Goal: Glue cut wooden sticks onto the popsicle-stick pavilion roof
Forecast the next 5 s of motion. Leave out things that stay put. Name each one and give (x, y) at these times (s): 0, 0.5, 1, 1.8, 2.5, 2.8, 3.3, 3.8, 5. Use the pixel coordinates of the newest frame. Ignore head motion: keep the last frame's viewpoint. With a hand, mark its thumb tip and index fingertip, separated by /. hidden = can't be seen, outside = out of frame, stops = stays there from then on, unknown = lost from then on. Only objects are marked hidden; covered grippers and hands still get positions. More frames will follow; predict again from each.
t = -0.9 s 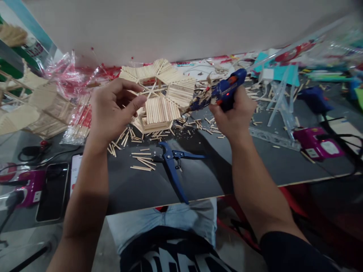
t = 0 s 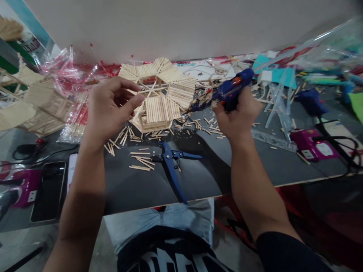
short cut wooden stick: (133, 93) (135, 94) (137, 92) hidden hidden (160, 111) (156, 102) (158, 104) (161, 113)
left hand: (149, 97)/(138, 93) (151, 98)/(142, 95) (149, 102)/(145, 95) (152, 118)/(154, 103) (150, 117)/(162, 113) (150, 117)/(160, 114) (152, 105)/(154, 106) (153, 106)/(154, 110) (158, 108)/(155, 111)

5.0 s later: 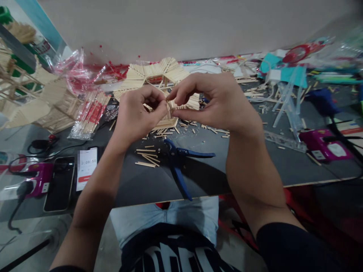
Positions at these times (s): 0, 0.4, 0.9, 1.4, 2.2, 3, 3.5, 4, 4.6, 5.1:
short cut wooden stick: (168, 110) (170, 108) (173, 106) (192, 105) (188, 108) stops
left hand: (166, 105)/(163, 108) (164, 104)/(165, 107) (163, 103)/(164, 106) (159, 90)/(150, 104) (161, 101)/(156, 111) (163, 102)/(156, 113) (162, 105)/(158, 113) stops
right hand: (172, 116)/(182, 109) (172, 118)/(180, 107) (174, 118)/(182, 108) (193, 112)/(198, 104) (186, 115)/(186, 113) (186, 115)/(186, 112) (186, 119)/(186, 111) (186, 119)/(188, 112) (186, 118)/(187, 112) (188, 116)/(185, 111)

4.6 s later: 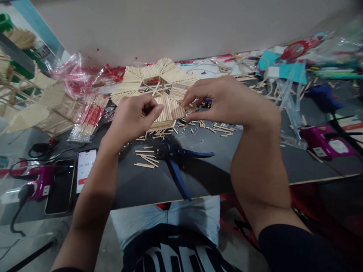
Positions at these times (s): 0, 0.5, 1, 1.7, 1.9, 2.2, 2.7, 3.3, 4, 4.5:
blue hot glue gun: (208, 102) (208, 102) (208, 102) (208, 102) (208, 102) (208, 102) (208, 102) (208, 102) (208, 102) (226, 108)
left hand: (159, 110)/(155, 116) (160, 109)/(155, 117) (160, 109)/(155, 117) (160, 110)/(155, 117) (160, 110)/(156, 118) (161, 110)/(156, 118) (160, 110)/(155, 118) (157, 109)/(153, 116) (150, 140)/(149, 142) (143, 150)/(144, 153)
right hand: (183, 119)/(184, 113) (184, 117)/(181, 112) (184, 117)/(182, 112) (185, 117)/(183, 111) (184, 116)/(184, 112) (184, 116)/(183, 113) (182, 117)/(183, 112) (192, 116)/(190, 104) (214, 113)/(212, 110) (223, 113)/(227, 107)

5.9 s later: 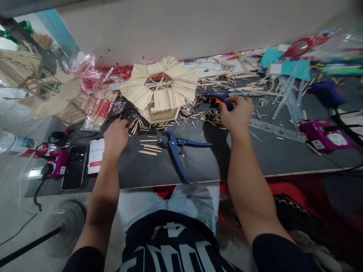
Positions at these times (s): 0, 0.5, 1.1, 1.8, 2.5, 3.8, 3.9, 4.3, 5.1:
blue hot glue gun: (220, 100) (220, 100) (219, 100) (220, 99) (218, 99) (218, 100) (219, 100) (219, 100) (219, 93)
left hand: (127, 129)/(129, 127) (135, 131)/(136, 129) (136, 132)/(133, 131) (128, 129)/(131, 129) (124, 118)/(126, 116) (129, 129)/(127, 129) (129, 129)/(127, 129) (129, 131)/(126, 128) (152, 135)/(154, 140)
right hand: (220, 105)/(224, 102) (220, 105)/(222, 103) (220, 106)/(221, 104) (217, 106)/(218, 104) (216, 106)/(217, 103) (216, 106)/(218, 103) (216, 106)/(218, 103) (215, 106)/(220, 99) (198, 110)/(197, 104)

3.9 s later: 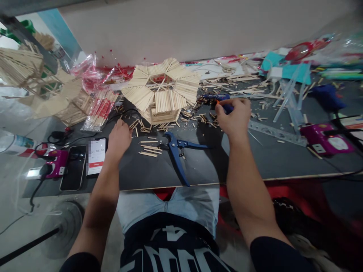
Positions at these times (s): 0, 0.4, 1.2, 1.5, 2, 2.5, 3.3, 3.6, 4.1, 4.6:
thin wooden stick: hidden hidden (155, 131) (165, 137) (179, 138) (191, 107) (189, 110) (189, 111) (188, 109) (188, 108)
left hand: (130, 130)/(127, 129) (129, 132)/(127, 128) (153, 136)/(154, 142) (163, 143)/(160, 147) (184, 137)/(182, 147) (196, 113)/(199, 115) (188, 110)/(197, 107) (187, 111)/(195, 108) stops
right hand: (217, 108)/(219, 105) (216, 108)/(221, 101) (199, 112)/(199, 106) (172, 138)/(168, 128) (179, 130)/(178, 132) (194, 90)/(196, 91) (183, 101)/(187, 99) stops

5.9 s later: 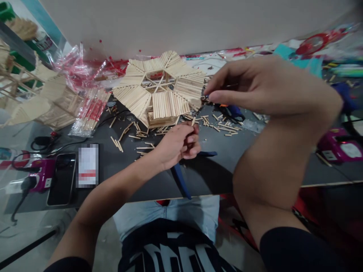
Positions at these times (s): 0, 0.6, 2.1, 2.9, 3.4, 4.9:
blue cutting pliers: (178, 171) (178, 171) (178, 171) (178, 154) (180, 153) (177, 149)
thin wooden stick: (193, 122) (165, 136) (166, 135) (164, 131) (165, 132) (168, 134)
left hand: (196, 130)/(196, 133) (162, 143)/(159, 151) (161, 139)/(163, 144) (154, 137)/(160, 137) (157, 137)/(161, 134) (165, 141)/(162, 138)
right hand: (203, 102)/(208, 99) (160, 144)/(170, 147) (166, 140)/(173, 146) (189, 159)/(193, 140) (189, 168)/(193, 151) (185, 164)/(179, 155)

